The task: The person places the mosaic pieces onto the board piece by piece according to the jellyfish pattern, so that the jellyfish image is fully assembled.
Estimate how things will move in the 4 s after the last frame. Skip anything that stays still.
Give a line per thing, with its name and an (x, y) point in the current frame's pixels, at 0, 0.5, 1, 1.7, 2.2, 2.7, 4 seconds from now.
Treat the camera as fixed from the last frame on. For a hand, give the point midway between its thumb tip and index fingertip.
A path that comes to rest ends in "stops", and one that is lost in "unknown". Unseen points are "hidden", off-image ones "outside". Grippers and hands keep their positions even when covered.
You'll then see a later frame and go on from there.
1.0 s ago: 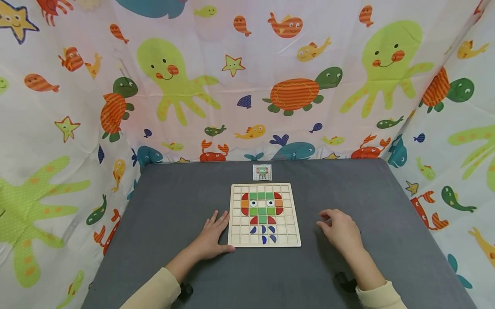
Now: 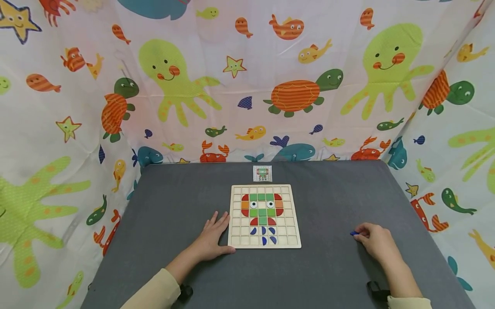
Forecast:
blue semicircle mosaic piece: (354, 233) (354, 234) (353, 234) (339, 227) (314, 224) (298, 223) (262, 233)
right hand: (356, 234) (351, 234) (350, 236) (337, 228) (313, 222) (296, 223) (261, 233)

